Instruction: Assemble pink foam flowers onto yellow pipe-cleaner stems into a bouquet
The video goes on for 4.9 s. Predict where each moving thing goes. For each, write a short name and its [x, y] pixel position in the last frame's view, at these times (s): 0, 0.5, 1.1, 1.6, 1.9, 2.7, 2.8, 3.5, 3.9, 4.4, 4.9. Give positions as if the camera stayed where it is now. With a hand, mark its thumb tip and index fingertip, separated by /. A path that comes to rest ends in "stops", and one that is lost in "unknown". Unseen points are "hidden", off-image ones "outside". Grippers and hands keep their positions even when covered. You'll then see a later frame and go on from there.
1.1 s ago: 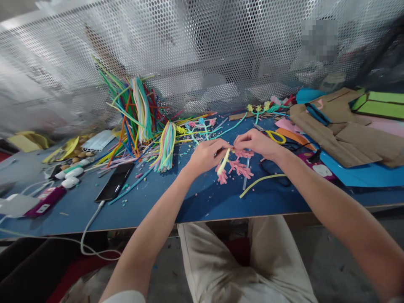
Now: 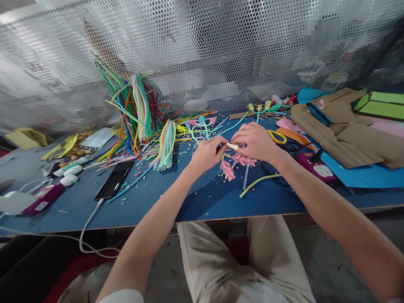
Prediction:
pink flower sprig with yellow pipe-cleaner stem: [231, 156] [232, 155] [231, 154] [231, 153] [230, 154] [232, 154] [232, 154] [230, 151] [231, 143] [230, 150] [228, 152]
left hand: [224, 146]/[226, 145] [226, 144]/[226, 145] [227, 146]/[227, 147] [227, 145]/[227, 144] [225, 144]/[226, 147] [229, 145]/[227, 146] [229, 145]/[228, 146] [225, 142]/[228, 137] [222, 136]/[219, 132] [230, 141]/[230, 143] [231, 142]/[227, 150]
right hand: [232, 147]/[231, 147] [233, 144]/[230, 145] [234, 144]/[231, 144] [234, 143]/[232, 144] [234, 144]/[232, 144] [234, 148]/[235, 149] [235, 148]/[234, 149] [233, 143]/[234, 147] [235, 135]/[236, 138] [230, 143]/[231, 144] [231, 141]/[230, 143]

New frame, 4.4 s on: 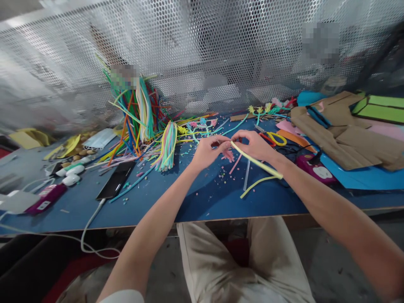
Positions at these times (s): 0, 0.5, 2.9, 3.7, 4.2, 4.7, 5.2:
pink flower sprig with yellow pipe-cleaner stem: [230, 151] [229, 153] [220, 157] [221, 154] [221, 153] [221, 158] [221, 150]
right hand: [231, 144]/[232, 145] [231, 142]/[231, 144] [228, 144]/[228, 147] [228, 143]/[229, 147] [230, 143]/[230, 145] [227, 152]/[227, 153] [228, 144]/[231, 147]

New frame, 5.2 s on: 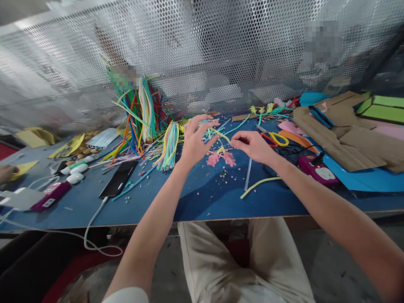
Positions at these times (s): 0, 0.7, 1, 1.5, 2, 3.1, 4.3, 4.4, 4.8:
pink flower sprig with yellow pipe-cleaner stem: [222, 150] [225, 146] [226, 145] [227, 145] [228, 146] [224, 151] [219, 161] [219, 160] [214, 160]
left hand: [218, 136]/[218, 129] [226, 139]/[228, 144] [225, 139]/[227, 141] [226, 140]/[226, 143] [227, 140]/[227, 145] [228, 147]/[231, 141] [223, 153]/[226, 155] [224, 154]/[227, 155] [223, 147]/[228, 145]
right hand: [230, 143]/[232, 147] [231, 141]/[227, 139] [231, 143]/[228, 144] [231, 142]/[230, 144] [232, 139]/[235, 145] [231, 147]/[234, 152] [227, 152]/[230, 158] stops

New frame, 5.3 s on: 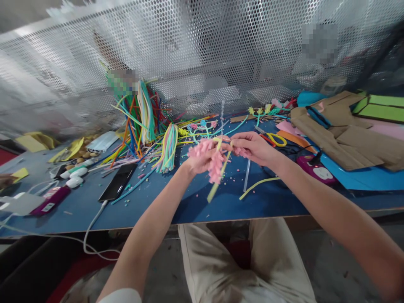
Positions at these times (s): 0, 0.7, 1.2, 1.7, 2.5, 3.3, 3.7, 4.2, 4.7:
pink flower sprig with yellow pipe-cleaner stem: [217, 154] [217, 166] [221, 151] [222, 149] [226, 147] [223, 150] [223, 154] [224, 157] [224, 158]
left hand: [224, 147]/[223, 143] [226, 156]/[222, 156] [210, 132]/[209, 127] [224, 140]/[224, 143] [227, 142]/[227, 144] [226, 143]/[226, 143] [228, 146]/[228, 145] [230, 147]/[228, 152] [232, 151]/[227, 149]
right hand: [232, 144]/[232, 147] [229, 158]/[229, 161] [230, 145]/[232, 149] [229, 144]/[228, 140] [231, 141]/[231, 143] [229, 142]/[228, 146] [229, 143]/[229, 147] [231, 144]/[229, 145] [228, 145]/[228, 149]

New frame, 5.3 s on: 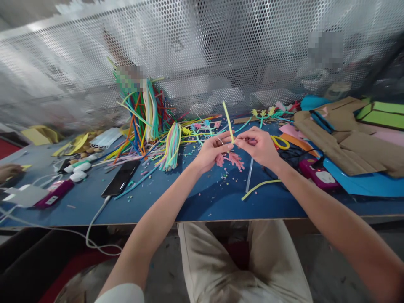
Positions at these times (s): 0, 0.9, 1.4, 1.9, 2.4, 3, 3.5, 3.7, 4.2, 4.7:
pink flower sprig with yellow pipe-cleaner stem: [230, 151] [230, 147] [229, 148] [229, 149] [227, 150] [234, 146] [244, 136] [242, 135] [244, 134] [233, 158]
left hand: [235, 147]/[235, 135] [233, 140]/[234, 145] [233, 142]/[232, 143] [233, 144]/[231, 144] [221, 133]/[222, 133] [208, 123]/[210, 131] [253, 169]/[259, 166] [249, 169]/[253, 167] [232, 153]/[239, 152] [213, 134]/[218, 131]
right hand: [236, 142]/[235, 142] [237, 141]/[237, 142] [237, 140]/[236, 142] [234, 144]/[235, 145] [234, 144]/[233, 146] [241, 141]/[236, 144] [254, 125]/[252, 128] [251, 126]/[249, 129] [252, 122]/[252, 129] [237, 149]/[237, 151]

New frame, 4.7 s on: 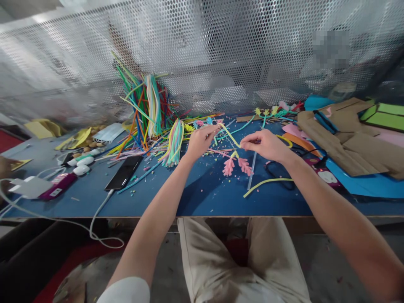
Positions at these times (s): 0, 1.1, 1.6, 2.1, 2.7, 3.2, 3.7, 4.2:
pink flower sprig with yellow pipe-cleaner stem: [236, 155] [248, 131] [238, 125] [235, 133] [239, 129] [240, 134] [241, 132] [241, 129]
left hand: [217, 131]/[221, 128] [235, 145]/[237, 145] [218, 120]/[232, 132] [218, 121]/[241, 139] [234, 132]/[241, 141] [239, 138]/[241, 146] [246, 146]/[253, 158] [243, 150]/[247, 156]
right hand: [241, 146]/[241, 149] [258, 125]/[255, 129] [252, 129]/[248, 127] [249, 135]/[245, 132] [247, 135]/[244, 132] [250, 127]/[249, 129] [251, 125]/[249, 129] [254, 123]/[253, 128]

